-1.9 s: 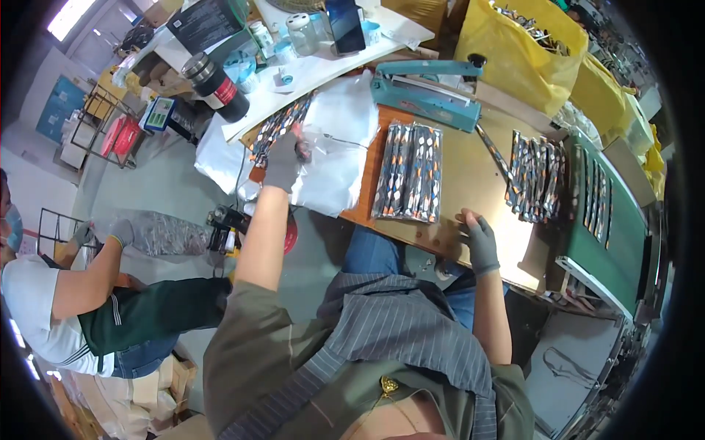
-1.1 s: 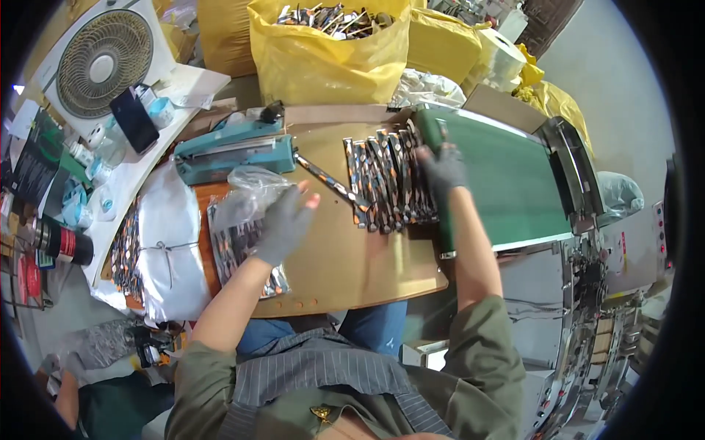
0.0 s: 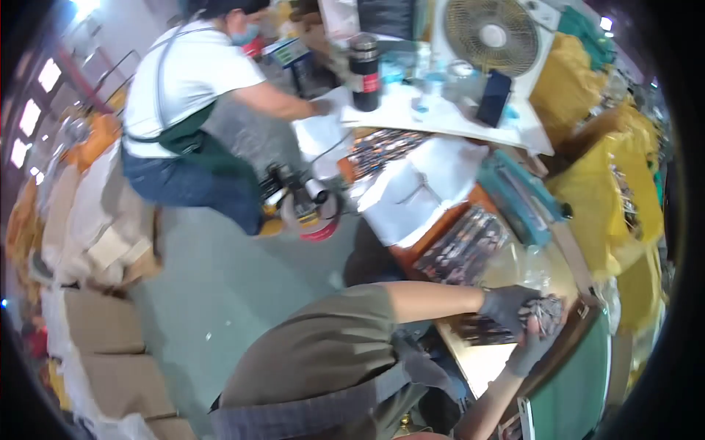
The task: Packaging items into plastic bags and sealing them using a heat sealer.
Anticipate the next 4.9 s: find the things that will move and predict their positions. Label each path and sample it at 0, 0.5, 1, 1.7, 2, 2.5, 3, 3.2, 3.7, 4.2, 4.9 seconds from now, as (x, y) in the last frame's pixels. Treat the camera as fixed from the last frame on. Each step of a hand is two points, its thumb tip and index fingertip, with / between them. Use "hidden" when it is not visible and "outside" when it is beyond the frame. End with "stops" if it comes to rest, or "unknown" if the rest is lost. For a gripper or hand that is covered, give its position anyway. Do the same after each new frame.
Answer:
clear plastic bag: (527, 265) (490, 276) (472, 317) (442, 349) (521, 325) (511, 291) (520, 306) (534, 295) (482, 249) (470, 235) (456, 240)
bundle of wrapped chopsticks: (515, 320) (465, 356) (437, 338) (432, 357) (527, 320) (509, 291) (518, 307) (537, 294) (478, 254) (470, 235) (455, 241)
teal heat sealer: (520, 198) (520, 198) (520, 198) (520, 198) (520, 198) (520, 198) (520, 198) (520, 198) (518, 192) (505, 192) (513, 190)
left hand: (512, 339)/(538, 306) (519, 275)/(519, 270) (445, 309)/(436, 300) (399, 379)/(396, 358) (520, 280)/(512, 276) (537, 268)/(532, 261) (533, 265)/(532, 262) (557, 263)/(554, 268) (500, 239)/(499, 230) (495, 213)/(490, 211) (469, 215)/(460, 204)
right hand: (526, 313)/(558, 296) (504, 324)/(512, 296) (452, 341)/(456, 323) (414, 393)/(418, 397) (553, 347)/(554, 355) (565, 315)/(562, 311) (571, 319)/(578, 314) (563, 295)/(583, 293) (561, 203)/(568, 209) (546, 211)/(548, 217) (473, 302)/(490, 290)

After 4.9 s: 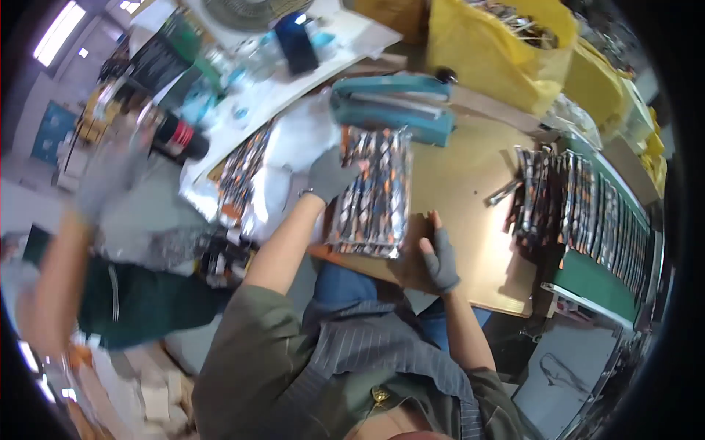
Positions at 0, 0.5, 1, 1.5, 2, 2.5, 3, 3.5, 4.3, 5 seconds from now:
clear plastic bag: (374, 189) (371, 170) (371, 170) (371, 170) hidden hidden hidden hidden hidden hidden
bundle of wrapped chopsticks: (374, 191) (371, 170) (371, 170) (371, 170) hidden hidden hidden hidden hidden hidden
clear plastic bag: hidden (283, 196) (466, 295) (490, 173) (421, 167) stops
bundle of wrapped chopsticks: (533, 196) (533, 196) (533, 196) (533, 196) (497, 178) (489, 208) (489, 208) (489, 208) (489, 208) (468, 206)
left hand: (363, 164)/(350, 158) (267, 186)/(264, 187) (440, 265)/(447, 269) (516, 206)/(504, 178) (474, 177)/(461, 149) (429, 166)/(420, 156) (429, 167)/(419, 158) (440, 180)/(430, 171) (444, 191)/(434, 182) (483, 186)/(478, 183)
right hand: (427, 240)/(439, 214) (442, 269)/(442, 256) (485, 267)/(487, 276) (521, 260)/(544, 244) (459, 222)/(491, 202) (468, 272)/(497, 259) (467, 269)/(495, 255) (471, 276)/(498, 264) (603, 210)/(612, 222) (478, 184)/(470, 182)

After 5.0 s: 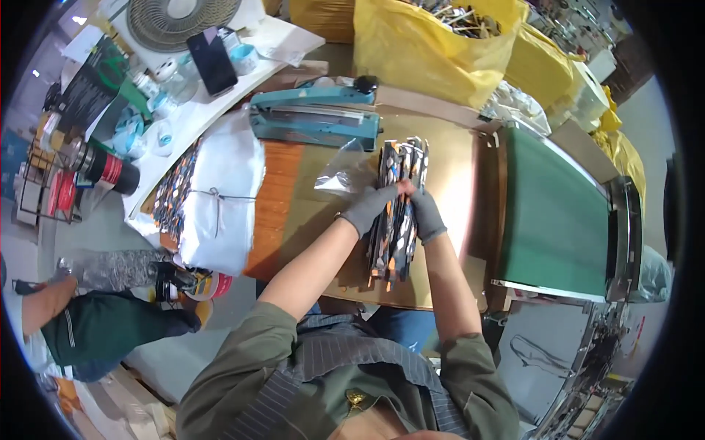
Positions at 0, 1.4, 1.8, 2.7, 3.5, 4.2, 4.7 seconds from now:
teal heat sealer: (315, 117) (315, 117) (315, 117) (315, 117) (301, 108) (295, 117) (311, 110)
clear plastic bag: (346, 173) (358, 277) (362, 255) (338, 253) (322, 172) (296, 178) (285, 187)
bundle of wrapped chopsticks: (397, 211) (342, 325) (355, 282) (350, 295) (320, 176) (297, 178) (285, 187)
left hand: (412, 188)/(408, 184) (323, 331)/(306, 325) (354, 222)/(346, 215) (329, 188)/(340, 182) (317, 150)/(317, 150) (285, 149)/(291, 142) (259, 157)/(258, 152)
right hand: (407, 185)/(400, 183) (398, 307)/(349, 288) (400, 251)/(405, 247) (359, 245)/(405, 196) (320, 62)/(340, 51) (349, 102)/(353, 105) (579, 240)/(589, 244)

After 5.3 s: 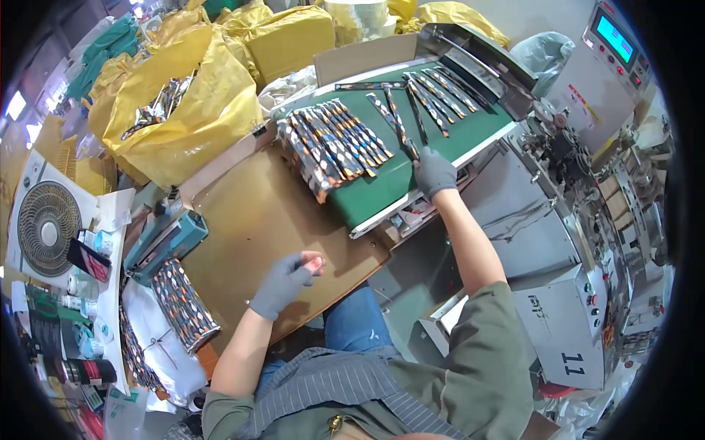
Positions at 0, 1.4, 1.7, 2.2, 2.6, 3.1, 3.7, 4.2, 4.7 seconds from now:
few patterned chopstick sleeves: (403, 125) (217, 246) (184, 268) (174, 276) (193, 273) (195, 255) (250, 294) (275, 326) (271, 329)
left hand: (313, 260)/(319, 258) (239, 250)/(253, 251) (214, 276)/(225, 277) (218, 287)/(226, 288) (241, 295)/(241, 298) (237, 269)/(235, 273) (255, 321)/(272, 326) (280, 357)/(287, 359) (279, 361)/(296, 369)
right hand: (418, 159)/(424, 155) (362, 309)/(363, 305) (349, 320)/(350, 313) (266, 305)/(271, 311) (261, 302)/(266, 298) (257, 286)/(258, 285) (261, 249)/(262, 249) (296, 305)/(294, 320) (302, 260)/(304, 264)

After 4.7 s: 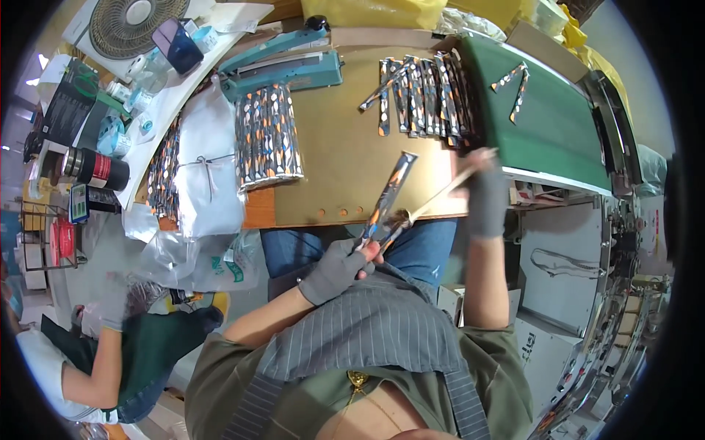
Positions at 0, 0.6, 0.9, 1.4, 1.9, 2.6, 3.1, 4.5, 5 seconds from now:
few patterned chopstick sleeves: (386, 206) (308, 186) (313, 161) (345, 141) (394, 200) (379, 162) (465, 138) (553, 78) hidden
bare wooden chopsticks: (446, 190) (432, 175) (455, 117) (389, 65) (433, 131) (538, 144) (536, 161) hidden hidden
left hand: (373, 243)/(377, 261) (311, 218)/(322, 232) (321, 198)/(333, 210) (327, 194)/(351, 215) (380, 211)/(393, 240) (374, 186)/(386, 191) (479, 161)/(475, 159) (551, 91)/(538, 93) (406, 29)/outside
right hand: (474, 161)/(464, 166) (387, 137)/(394, 151) (437, 44)/(438, 60) (364, 57)/(373, 74) (414, 183)/(400, 165) (581, 139)/(573, 136) (575, 161)/(571, 151) (579, 323)/(590, 336) (432, 86)/(461, 64)

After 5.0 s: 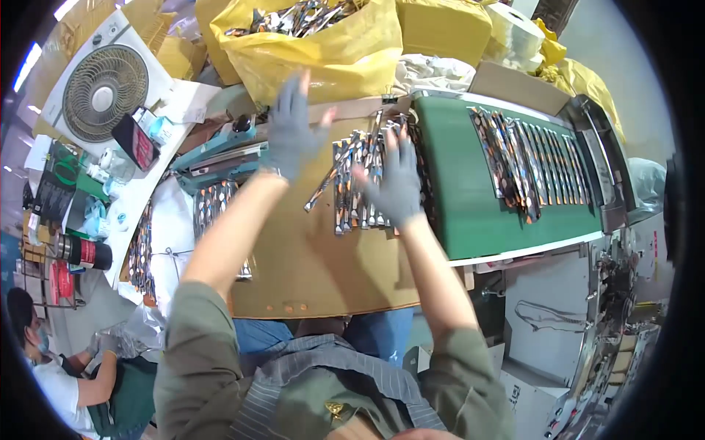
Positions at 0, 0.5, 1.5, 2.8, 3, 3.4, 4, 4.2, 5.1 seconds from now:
bundle of wrapped chopsticks: (369, 179) (333, 213) (256, 347) (279, 354) (266, 351) (291, 348) (293, 347) (253, 275) (210, 285)
clear plastic bag: hidden hidden (184, 287) (172, 281) (215, 278) (263, 293) (296, 327) (272, 267) (228, 266)
left hand: (333, 114)/(304, 74) (329, 183)/(331, 192) (178, 255)/(179, 251) (157, 264)/(164, 269) (213, 278)/(224, 279) (268, 285)/(264, 279) (273, 321)/(264, 315) (225, 254)/(226, 251) (203, 254)/(199, 205)
right hand: (369, 174)/(403, 140) (333, 186)/(333, 188) (244, 283)/(248, 282) (261, 288)/(255, 259) (245, 290)/(240, 276) (281, 289)/(269, 265) (311, 315)/(323, 309) (322, 249)/(323, 244) (237, 220)/(262, 216)

